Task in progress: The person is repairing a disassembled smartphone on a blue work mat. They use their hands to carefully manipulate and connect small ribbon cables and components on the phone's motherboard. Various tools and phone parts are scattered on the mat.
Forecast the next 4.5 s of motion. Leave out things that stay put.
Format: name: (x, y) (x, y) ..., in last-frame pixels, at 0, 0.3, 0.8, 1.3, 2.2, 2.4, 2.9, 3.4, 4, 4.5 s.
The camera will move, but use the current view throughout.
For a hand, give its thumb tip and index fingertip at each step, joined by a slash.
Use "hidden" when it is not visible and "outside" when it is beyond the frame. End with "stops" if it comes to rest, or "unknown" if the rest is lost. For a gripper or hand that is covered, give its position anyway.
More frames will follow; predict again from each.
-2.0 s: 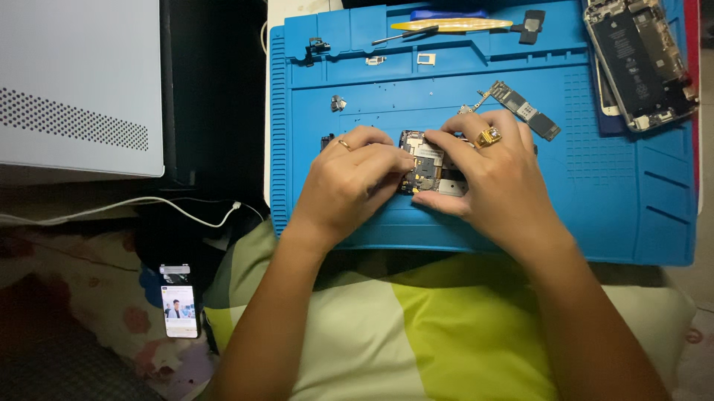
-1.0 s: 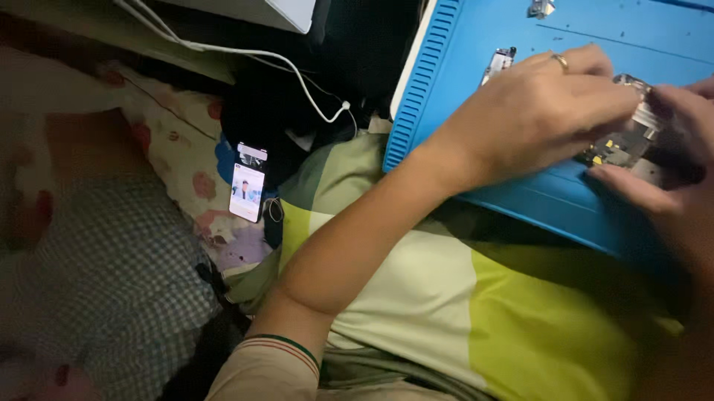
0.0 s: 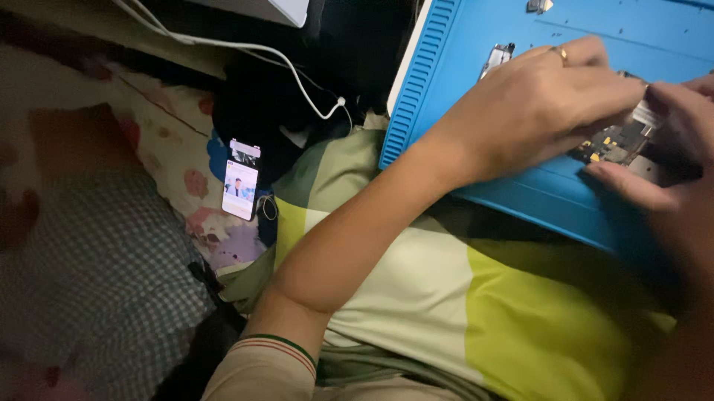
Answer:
opened smartphone with exposed motherboard: (652, 137) (650, 132) (672, 132) (678, 134) (677, 134) (677, 132) (668, 132) stops
left hand: (602, 109)/(600, 110) (615, 124)/(600, 117) (607, 111)/(616, 112) (610, 110)/(624, 116) (600, 112)/(630, 107) (605, 111)/(612, 113) (608, 101)/(625, 103) (601, 109)/(615, 103) (590, 108)/(610, 107) (589, 106)/(609, 104)
right hand: (591, 166)/(652, 88) (581, 157)/(652, 86) (584, 159)/(667, 79) stops

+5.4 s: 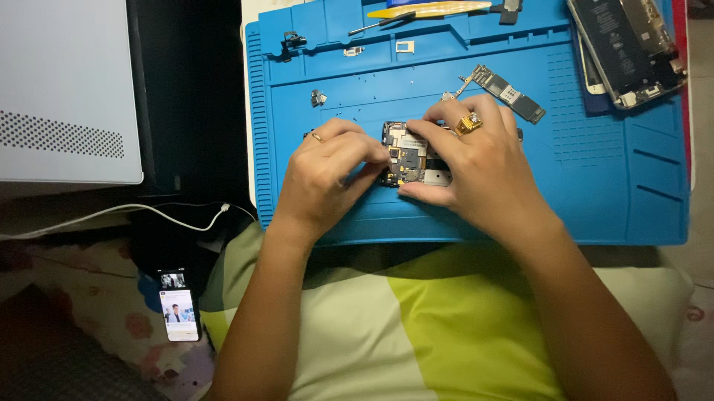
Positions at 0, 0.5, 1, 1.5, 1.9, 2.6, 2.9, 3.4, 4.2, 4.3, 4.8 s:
left hand: (383, 157)/(377, 158) (388, 161)/(385, 155) (382, 159)/(382, 157) (385, 163)/(382, 161) (381, 158)/(382, 159) (381, 156)/(378, 160) (381, 156)/(375, 158) (380, 163)/(376, 165) (384, 163)/(383, 172) stops
right hand: (402, 193)/(411, 127) (401, 191)/(411, 126) (401, 192)/(412, 126) (401, 191)/(411, 127) (400, 192)/(411, 126) (400, 193)/(411, 126) (401, 194)/(412, 126) (406, 176)/(423, 115) stops

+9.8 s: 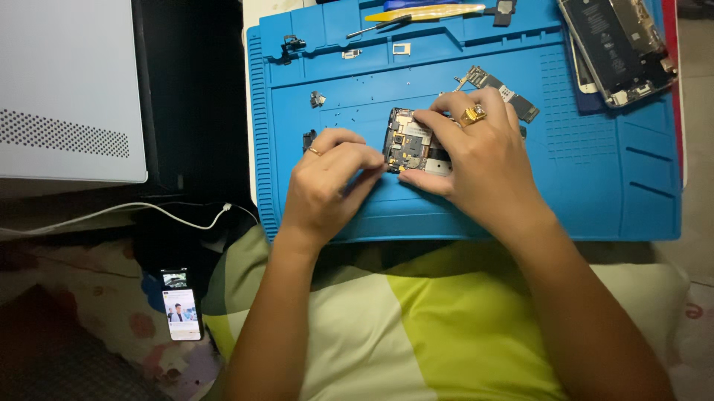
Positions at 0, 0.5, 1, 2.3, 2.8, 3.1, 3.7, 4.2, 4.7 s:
opened smartphone with exposed motherboard: (436, 147) (437, 146) (451, 150) stops
small silver screwdriver bit: hidden hidden (386, 164) (387, 181) hidden hidden hidden (366, 160) (335, 142)
left hand: (380, 161)/(376, 164) (378, 160)/(375, 163) (383, 164)/(378, 165) (385, 178)/(378, 179) (377, 169)/(370, 167) (360, 157)/(354, 155) (367, 166)/(362, 162) (363, 161)/(359, 159) (332, 139)/(328, 141)
right hand: (404, 175)/(419, 116) (403, 175)/(419, 115) (387, 164)/(392, 148) (415, 134)/(420, 135) (381, 173)/(387, 158) (379, 159)/(390, 161) (392, 141)/(395, 141) (369, 161)/(380, 159) (366, 116)/(373, 116)

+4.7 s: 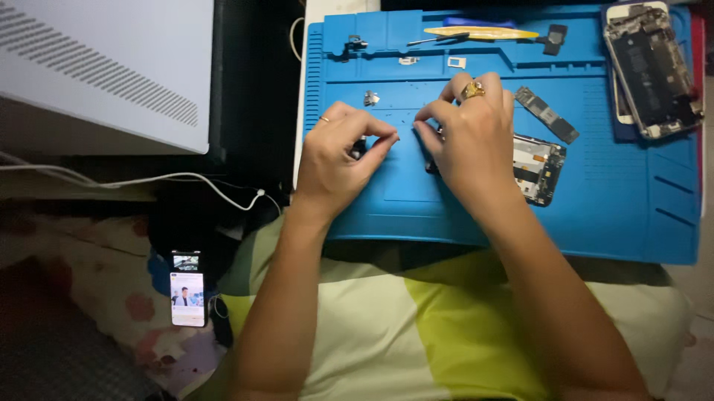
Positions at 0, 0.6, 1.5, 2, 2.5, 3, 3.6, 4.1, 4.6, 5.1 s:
opened smartphone with exposed motherboard: (496, 160) (479, 156) (486, 159) (486, 159) (485, 157) (485, 158) (483, 159) (483, 160) (483, 162) (491, 165)
left hand: (393, 135)/(390, 136) (398, 152)/(399, 146) (433, 149)/(439, 146) (434, 145)/(441, 143) (435, 148)/(436, 152) (433, 150)/(437, 152) (434, 150)/(436, 150) (435, 150)/(436, 148) (435, 144)/(428, 150) (424, 139)/(419, 139)
right hand: (416, 120)/(424, 120) (448, 178)/(465, 128) (436, 182)/(452, 124) (436, 172)/(452, 115) (439, 172)/(449, 113) (440, 172)/(442, 119) (440, 170)/(447, 131) (438, 170)/(449, 132) (433, 172)/(450, 133) (425, 148)/(438, 148)

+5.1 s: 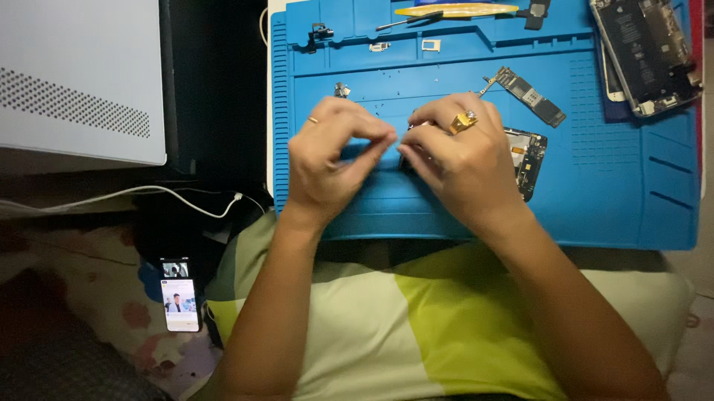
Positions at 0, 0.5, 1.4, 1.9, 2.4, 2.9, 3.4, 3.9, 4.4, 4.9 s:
opened smartphone with exposed motherboard: (474, 155) (474, 155) (458, 150) stops
thin black plastic cover strip: hidden hidden (405, 136) (414, 134) (404, 131) (345, 104) (307, 108) stops
small silver screwdriver bit: hidden (343, 118) hidden hidden hidden (367, 154) (367, 154) (367, 154) hidden hidden
left hand: (392, 133)/(387, 135) (341, 118)/(332, 122) (412, 174)/(398, 156) (403, 163)/(400, 147) (398, 158)/(393, 148) (335, 129)/(334, 112) (302, 130)/(298, 109) (331, 120)/(333, 108) (375, 151)/(373, 139) (367, 145)/(378, 142)
right hand: (398, 141)/(412, 141) (390, 110)/(394, 99) (445, 182)/(450, 126) (444, 186)/(450, 125) (446, 188)/(449, 125) (445, 188)/(450, 125) (443, 184)/(447, 125) stops

